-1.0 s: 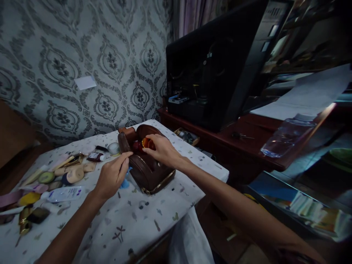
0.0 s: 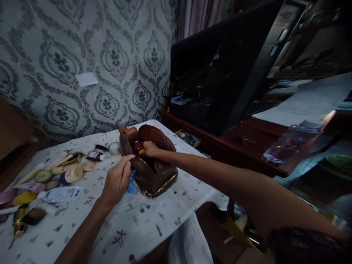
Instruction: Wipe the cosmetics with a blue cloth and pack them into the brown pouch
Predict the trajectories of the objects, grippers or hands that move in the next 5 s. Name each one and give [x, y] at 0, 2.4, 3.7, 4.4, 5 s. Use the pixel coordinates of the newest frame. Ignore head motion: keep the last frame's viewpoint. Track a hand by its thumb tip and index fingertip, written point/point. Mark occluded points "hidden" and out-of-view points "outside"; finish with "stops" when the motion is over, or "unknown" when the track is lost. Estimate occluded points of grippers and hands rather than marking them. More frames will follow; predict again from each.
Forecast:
blue cloth: [131, 184] [130, 183] [130, 184] [128, 180] [113, 187]
left hand: [129, 162]/[135, 156] [129, 163]/[135, 156] [129, 163]/[135, 157] [131, 166]/[133, 151] [99, 190]/[101, 187]

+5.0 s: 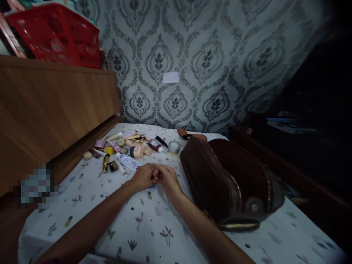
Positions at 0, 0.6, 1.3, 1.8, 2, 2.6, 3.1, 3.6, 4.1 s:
blue cloth: [173, 185] [154, 180] [156, 178] [156, 175] hidden hidden hidden hidden hidden
left hand: [154, 177]/[156, 176] [158, 182]/[157, 176] [157, 181]/[157, 176] [154, 177]/[155, 173] [152, 173]/[152, 170] [143, 168]/[144, 166] [129, 165]/[130, 164] [112, 149]/[109, 147] [108, 152]/[109, 149]

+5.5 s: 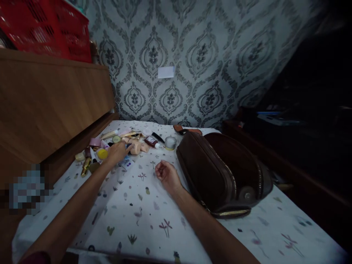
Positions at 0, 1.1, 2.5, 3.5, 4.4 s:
blue cloth: [127, 153] hidden hidden [130, 145] [134, 148]
cream jar with navy lid: [134, 148] [144, 150] stops
left hand: [132, 145]/[125, 146] [134, 145]/[135, 140] [128, 136]/[129, 134] [133, 138]/[133, 136] [137, 149]/[137, 145]

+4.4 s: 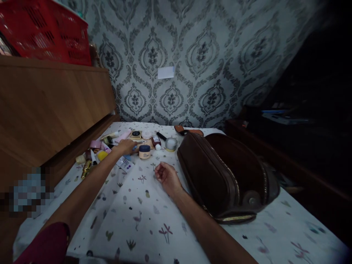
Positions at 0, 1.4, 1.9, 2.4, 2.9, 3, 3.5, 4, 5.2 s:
blue cloth: [134, 150] [158, 149] [135, 134] [90, 145] [86, 148] [90, 147] [98, 151] [98, 150] hidden
left hand: [137, 150]/[137, 147] [161, 143]/[165, 140] [139, 128]/[141, 126] [89, 140]/[92, 136] [87, 140]/[90, 139] [92, 141]/[91, 139] [101, 142]/[98, 140] [104, 146]/[98, 145] unknown

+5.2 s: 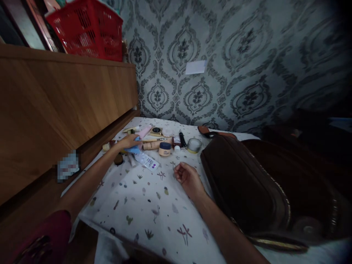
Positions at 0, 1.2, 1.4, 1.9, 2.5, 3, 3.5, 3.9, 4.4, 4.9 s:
blue cloth: hidden hidden hidden [156, 170] [154, 172] [152, 163] [153, 166] [154, 161] [159, 167] [162, 170]
round pink jar: [129, 138] [129, 138] [129, 138] [145, 153] [164, 172] [164, 173] [164, 173] [164, 172] [165, 172] [169, 172]
white lotion tube: [147, 161] [136, 151] [135, 149] [135, 145] stops
right hand: [179, 163]/[178, 169] [179, 163]/[179, 169] [179, 163]/[178, 170] [168, 169]/[169, 165] [160, 180]/[165, 162] [162, 181]/[164, 162] [162, 181]/[161, 162] [161, 180]/[167, 160] [161, 180]/[165, 162] [164, 177]/[167, 166]

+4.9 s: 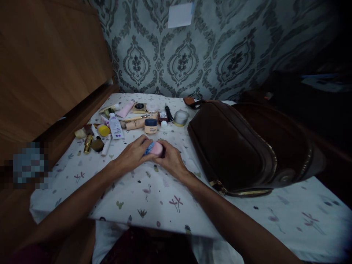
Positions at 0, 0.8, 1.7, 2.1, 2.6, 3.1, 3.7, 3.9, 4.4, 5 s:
blue cloth: [149, 149] [154, 153] [157, 151] [150, 148] [148, 146] [146, 144] [149, 149] [147, 147] [148, 149] [155, 153]
round pink jar: [157, 150] [160, 148] [163, 151] [163, 146] [159, 147] [156, 146] [159, 148] [158, 147] [159, 148] [167, 143]
left hand: [157, 154]/[155, 145] [157, 155]/[157, 152] [159, 158]/[159, 157] [156, 150]/[156, 144] [160, 157]/[154, 135] [157, 151]/[154, 137] [159, 158]/[157, 139] [159, 157]/[156, 139] [157, 155]/[158, 140] [155, 157]/[168, 150]
right hand: [152, 156]/[154, 143] [154, 155]/[157, 143] [155, 155]/[155, 143] [153, 152]/[156, 142] [155, 148]/[156, 139] [161, 140]/[158, 142] [162, 139]/[155, 145] [162, 139]/[155, 146] [159, 140]/[157, 147] [166, 133]/[162, 143]

